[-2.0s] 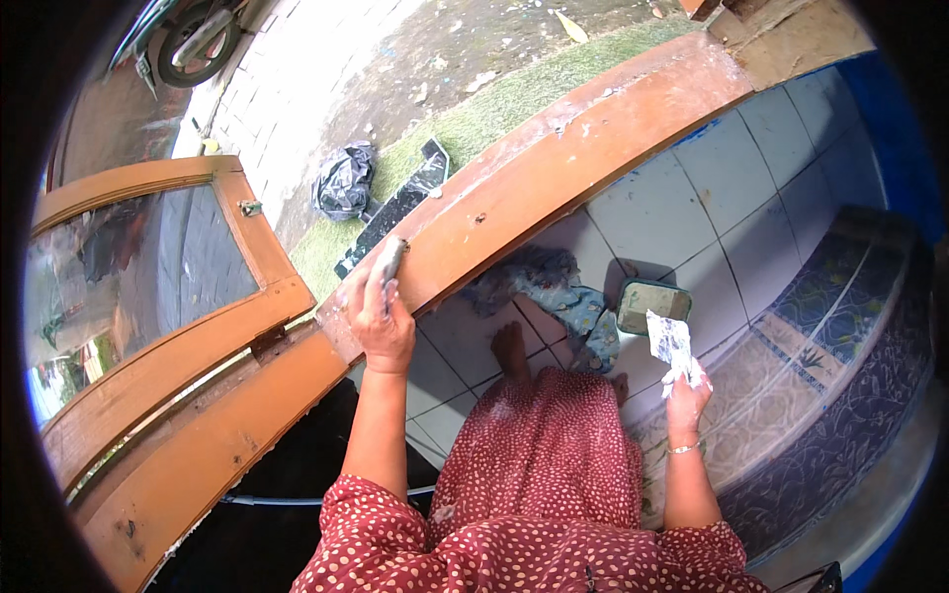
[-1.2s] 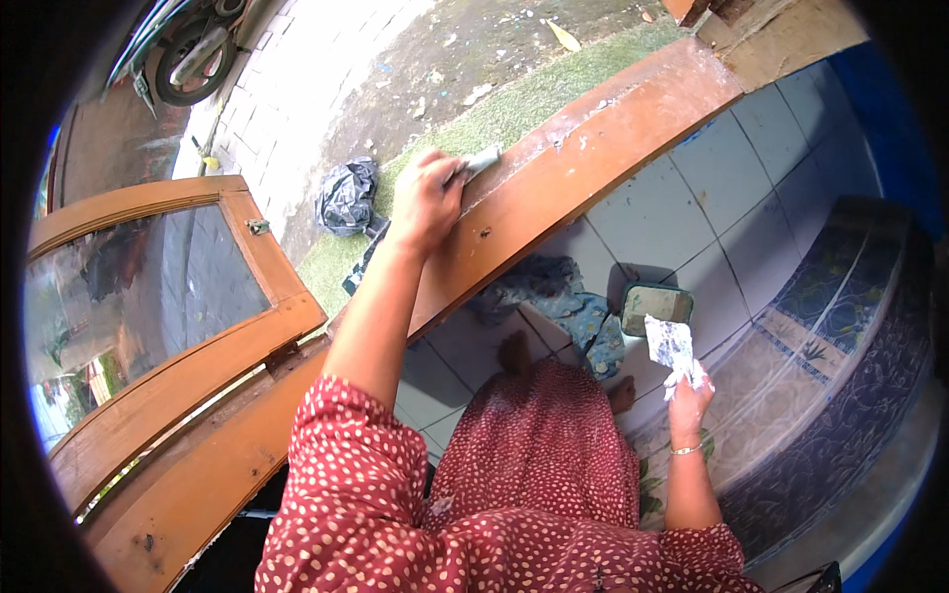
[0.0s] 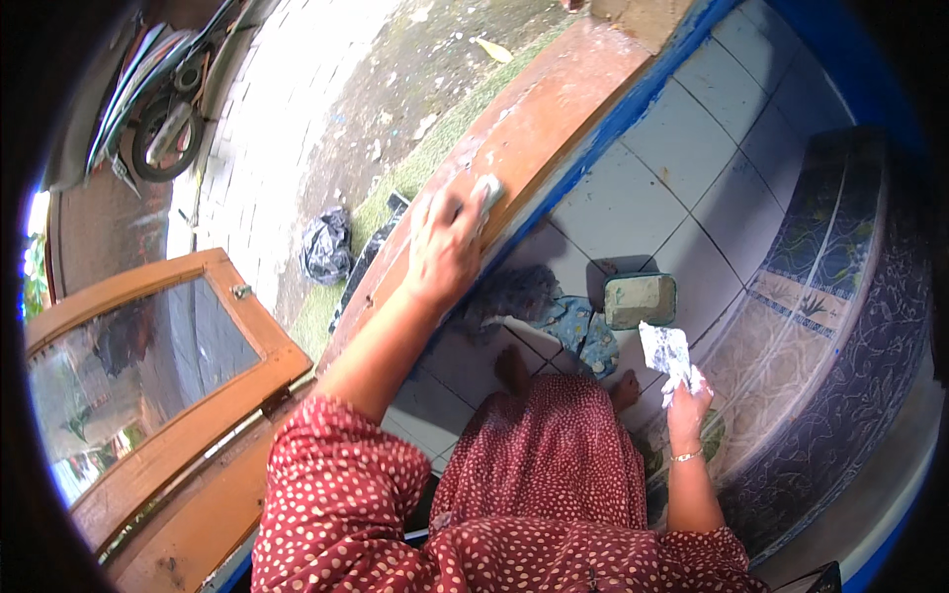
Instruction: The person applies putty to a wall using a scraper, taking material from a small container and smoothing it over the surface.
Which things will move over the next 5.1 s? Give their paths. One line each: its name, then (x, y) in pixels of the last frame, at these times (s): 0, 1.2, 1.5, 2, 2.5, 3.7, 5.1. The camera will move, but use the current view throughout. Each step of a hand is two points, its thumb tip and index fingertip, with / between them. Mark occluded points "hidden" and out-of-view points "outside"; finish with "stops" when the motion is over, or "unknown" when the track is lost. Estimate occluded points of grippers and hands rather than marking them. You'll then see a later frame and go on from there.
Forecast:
wide putty-covered scraper: (666, 353) (673, 362) (671, 363) (677, 358) (683, 330) (622, 240) (520, 299)
small folded grey-green sandpaper: (486, 194) (470, 142) (550, 120) (461, 158) (541, 59) (541, 126) (553, 141)
left hand: (473, 212)/(487, 181) (450, 152)/(462, 124) (545, 136)/(538, 87) (472, 172)/(445, 136) (541, 82)/(521, 49) (539, 149)/(537, 110) (554, 148)/(571, 121)
right hand: (675, 380)/(678, 366) (677, 390)/(682, 378) (680, 388)/(687, 375) (686, 385)/(693, 370) (692, 363)/(701, 352) (640, 270)/(628, 247) (528, 313)/(525, 293)

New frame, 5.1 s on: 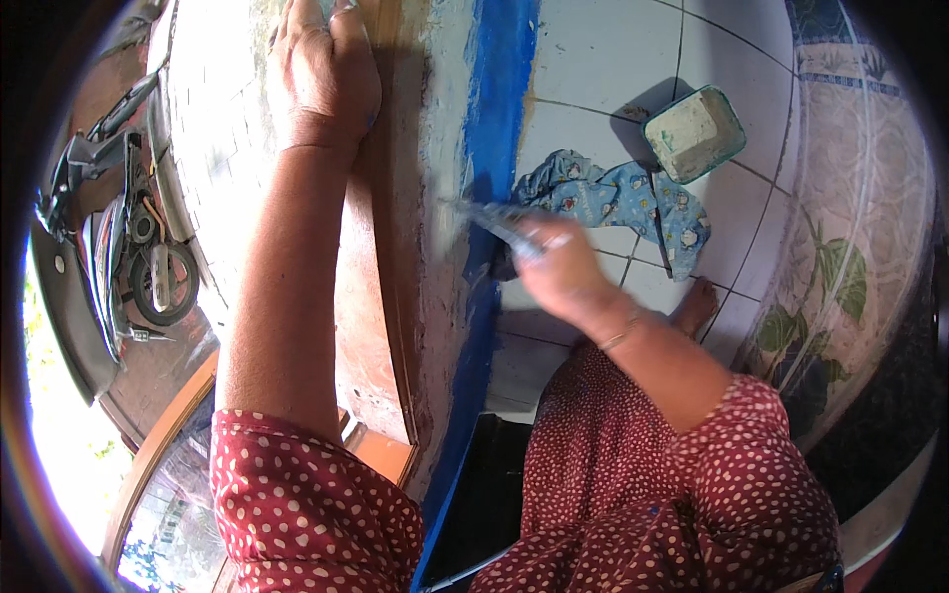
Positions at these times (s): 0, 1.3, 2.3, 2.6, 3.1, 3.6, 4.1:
wide putty-covered scraper: (492, 224) (545, 7) (673, 166) (700, 111) (659, 161) (638, 178) (636, 191)
small folded grey-green sandpaper: (335, 7) (319, 3) (299, 13) (289, 18) (280, 30) (276, 30) (277, 20)
green rectangular putty container: (694, 135) (694, 135) (694, 135) (694, 135) (695, 145) (671, 176) (655, 190)
left hand: (332, 11)/outside (330, 24)/(307, 0) (318, 26)/(305, 9) (291, 42)/(288, 17) (283, 49)/(267, 27) stops
right hand: (517, 237)/(495, 211) (556, 44)/(550, 34) (666, 176)/(665, 171) (704, 125)/(705, 128) (670, 154)/(671, 159) (642, 192)/(641, 194) (639, 213)/(639, 214)

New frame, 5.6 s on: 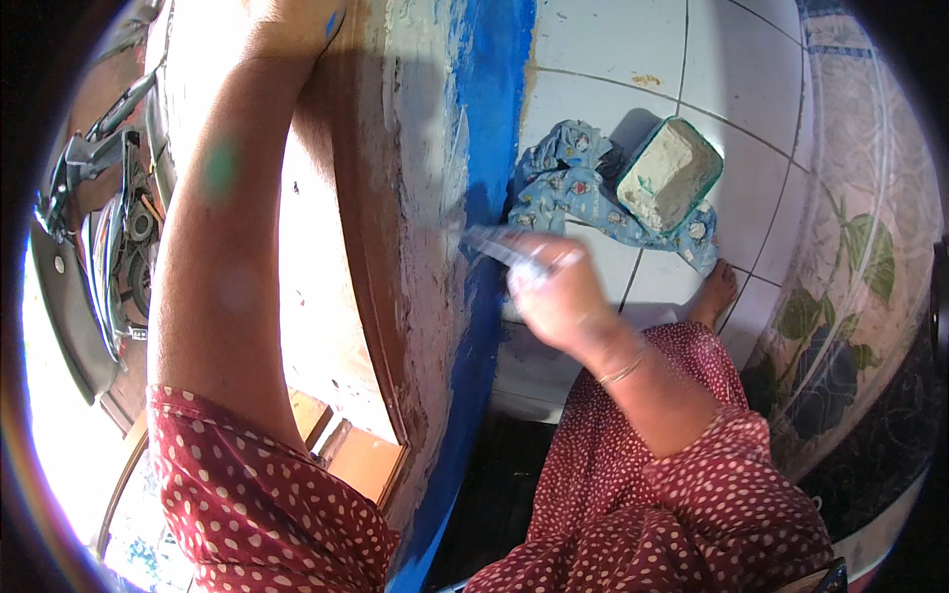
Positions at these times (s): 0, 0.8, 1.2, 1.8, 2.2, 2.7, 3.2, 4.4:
wide putty-covered scraper: (504, 249) outside (471, 240) (470, 300) (459, 41) (459, 42) outside outside
right hand: (501, 263)/(476, 239) outside (520, 224)/(480, 204) (487, 303)/(469, 288) (468, 91)/(461, 64) (469, 122)/(457, 91) (545, 4)/(543, 10) outside

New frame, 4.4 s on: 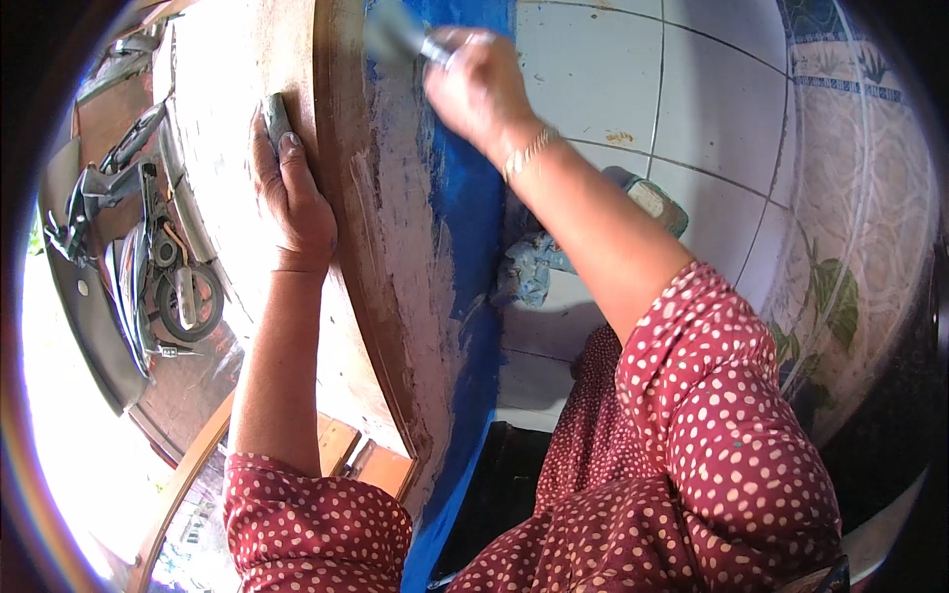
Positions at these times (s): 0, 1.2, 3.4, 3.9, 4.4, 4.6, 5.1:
wide putty-covered scraper: (412, 37) (471, 121) (440, 410) (444, 428) (439, 232) (482, 424) (680, 276)
small folded grey-green sandpaper: (276, 117) (269, 91) hidden hidden hidden hidden (249, 131)
left hand: (288, 139)/(275, 109) (277, 111)/(271, 84) unknown
right hand: (454, 52)/(447, 48) (494, 150)/(472, 125) (448, 409)/(446, 407) (462, 412)/(459, 412) (471, 285)/(466, 277) (499, 416)/(486, 413) (680, 297)/(684, 289)

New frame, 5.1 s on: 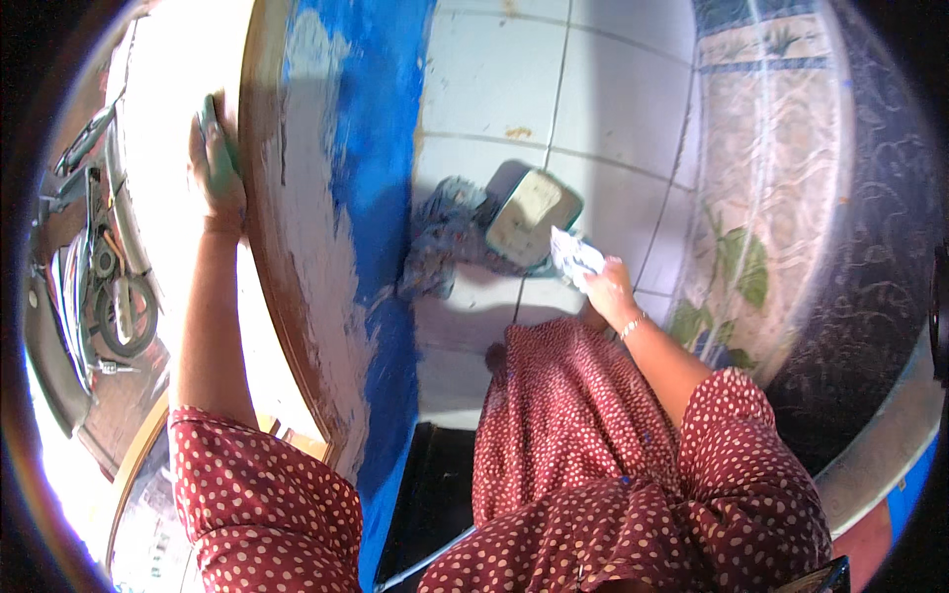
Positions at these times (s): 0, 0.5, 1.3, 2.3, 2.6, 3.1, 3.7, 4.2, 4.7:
wide putty-covered scraper: (575, 256) (607, 265) (543, 187) (626, 103) (604, 156) (655, 176) (672, 120) (654, 56) (687, 70)
small folded grey-green sandpaper: (209, 114) (208, 117) (203, 119) (199, 127) (203, 113) (372, 91) (476, 86) (519, 89) (503, 26)
green rectangular putty container: (532, 218) (532, 218) (525, 229) (603, 107) stops
left hand: (214, 126)/(215, 99) (212, 139)/(195, 113) (212, 133)/(195, 104) (207, 139)/(199, 111) (207, 129)/(200, 101) (383, 141)/(358, 117) (527, 188)/(515, 175) (527, 96)/(510, 85) (538, 94)/(528, 43)
right hand: (576, 276)/(580, 269) (610, 288)/(610, 294) (551, 201)/(553, 193) (633, 105)/(636, 102) (619, 176)/(624, 169) (656, 192)/(660, 174) (680, 128)/(679, 116) (658, 61)/(653, 56) (693, 75)/(688, 62)

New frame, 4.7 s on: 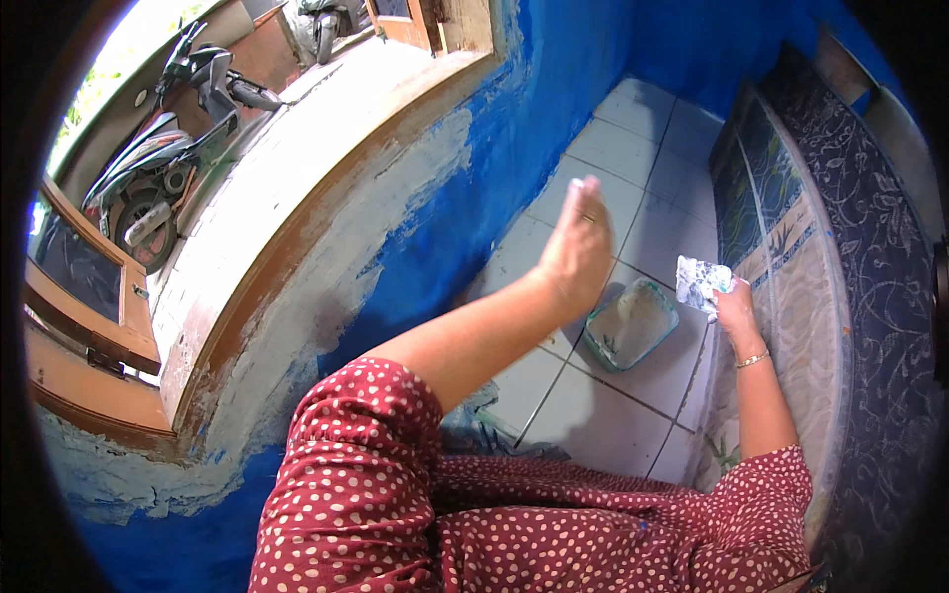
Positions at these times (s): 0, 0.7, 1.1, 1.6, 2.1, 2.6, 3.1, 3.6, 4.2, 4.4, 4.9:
wide putty-covered scraper: (703, 283) (726, 294) (734, 292) (739, 288) (726, 295) (722, 290) (717, 298) (722, 302) (673, 321) (655, 319) (591, 366)
small folded grey-green sandpaper: (577, 187) hidden hidden hidden (246, 55) hidden hidden hidden (564, 322) (567, 334) hidden
green rectangular putty container: (632, 323) (632, 323) (632, 323) (632, 323) (632, 323) (632, 323) (632, 323) (632, 323) (624, 327) (630, 333) (634, 344)
left hand: (583, 255)/(589, 209) (452, 266)/(452, 226) (446, 282)/(441, 245) (475, 302)/(472, 278) (240, 58)/(265, 166) unknown
right hand: (707, 286)/(704, 276) (734, 304)/(729, 288) (743, 301)/(741, 287) (746, 297)/(744, 285) (736, 308)/(737, 298) (731, 297)/(735, 292) (729, 307)/(730, 295) (729, 305)/(732, 297) (679, 322)/(681, 323) (664, 326)/(661, 325) (613, 370)/(612, 370)

